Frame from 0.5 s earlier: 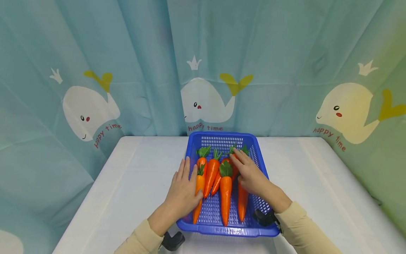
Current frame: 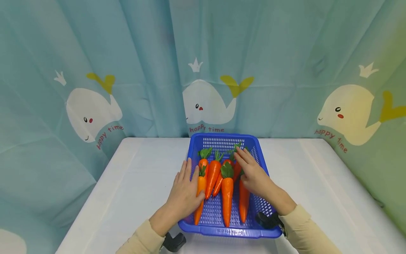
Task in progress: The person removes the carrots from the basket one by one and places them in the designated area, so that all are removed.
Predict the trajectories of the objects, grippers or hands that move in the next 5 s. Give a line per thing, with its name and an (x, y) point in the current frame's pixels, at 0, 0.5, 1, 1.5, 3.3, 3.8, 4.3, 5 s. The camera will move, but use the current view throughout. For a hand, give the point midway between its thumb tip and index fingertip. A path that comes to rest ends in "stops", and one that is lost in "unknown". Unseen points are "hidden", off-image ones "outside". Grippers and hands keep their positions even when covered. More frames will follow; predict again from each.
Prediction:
orange toy carrot with green leaves: (238, 170) (253, 158) (263, 158) (272, 160) (271, 185) (274, 189) stops
right hand: (240, 164) (253, 157) (263, 157) (273, 159) (267, 174) (269, 167) (263, 155) (239, 166)

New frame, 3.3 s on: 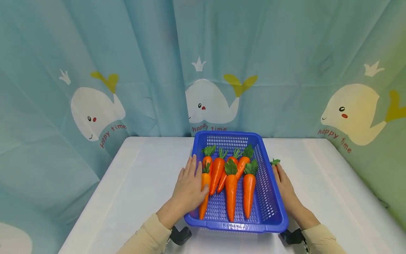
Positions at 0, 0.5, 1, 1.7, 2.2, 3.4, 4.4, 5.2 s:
orange toy carrot with green leaves: (231, 195) (231, 195) (231, 195) (231, 195) (231, 195) (231, 196) (241, 193) (243, 180)
right hand: (271, 172) (273, 164) (268, 152) (244, 163) (242, 162) (227, 171) (229, 178) (237, 170)

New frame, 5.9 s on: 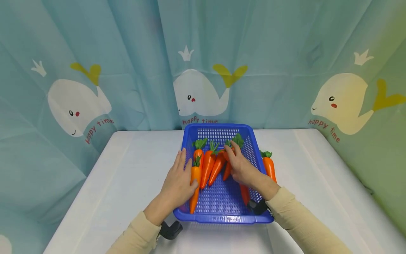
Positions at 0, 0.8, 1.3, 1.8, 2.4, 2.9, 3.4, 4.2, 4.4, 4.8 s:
orange toy carrot with green leaves: (232, 165) (232, 162) (231, 160) (228, 160) (228, 160) (233, 156) (244, 150) (266, 148) (269, 148) (276, 152)
right hand: (229, 157) (224, 156) (225, 159) (225, 158) (224, 159) (231, 157) (242, 151) (263, 149) (267, 150) (275, 153)

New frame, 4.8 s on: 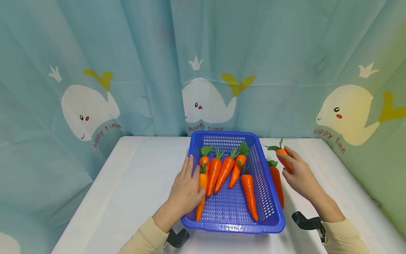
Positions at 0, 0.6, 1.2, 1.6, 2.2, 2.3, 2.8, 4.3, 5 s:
orange toy carrot with green leaves: (285, 161) (292, 171) (289, 180) (292, 188) (298, 187) stops
orange toy carrot with green leaves: (237, 169) (237, 169) (237, 169) (237, 169) (237, 169) (237, 169) (237, 169) (240, 169) (246, 167)
right hand: (282, 162) (288, 171) (285, 178) (284, 173) (272, 154) (269, 153) (250, 153) (233, 172) (231, 174)

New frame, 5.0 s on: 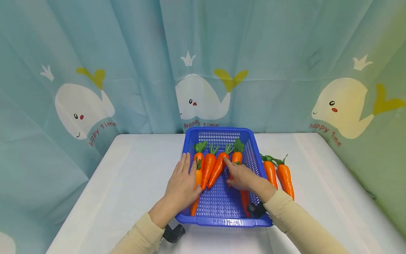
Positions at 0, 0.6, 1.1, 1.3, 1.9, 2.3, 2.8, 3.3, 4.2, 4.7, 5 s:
orange toy carrot with green leaves: (237, 162) (233, 159) (233, 162) (233, 162) (233, 163) (232, 161) (229, 157) (228, 159) (227, 161) (229, 159) (230, 159)
right hand: (225, 170) (227, 164) (231, 167) (232, 168) (232, 168) (231, 163) (227, 161) stops

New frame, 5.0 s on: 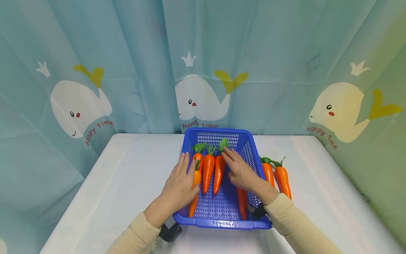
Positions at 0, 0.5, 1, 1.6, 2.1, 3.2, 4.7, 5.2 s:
orange toy carrot with green leaves: (229, 160) (229, 158) (235, 155) (240, 151) (248, 149) (267, 155) (295, 170) (296, 177)
right hand: (227, 162) (227, 161) (232, 158) (239, 153) (247, 151) (264, 157) (290, 170) (292, 175)

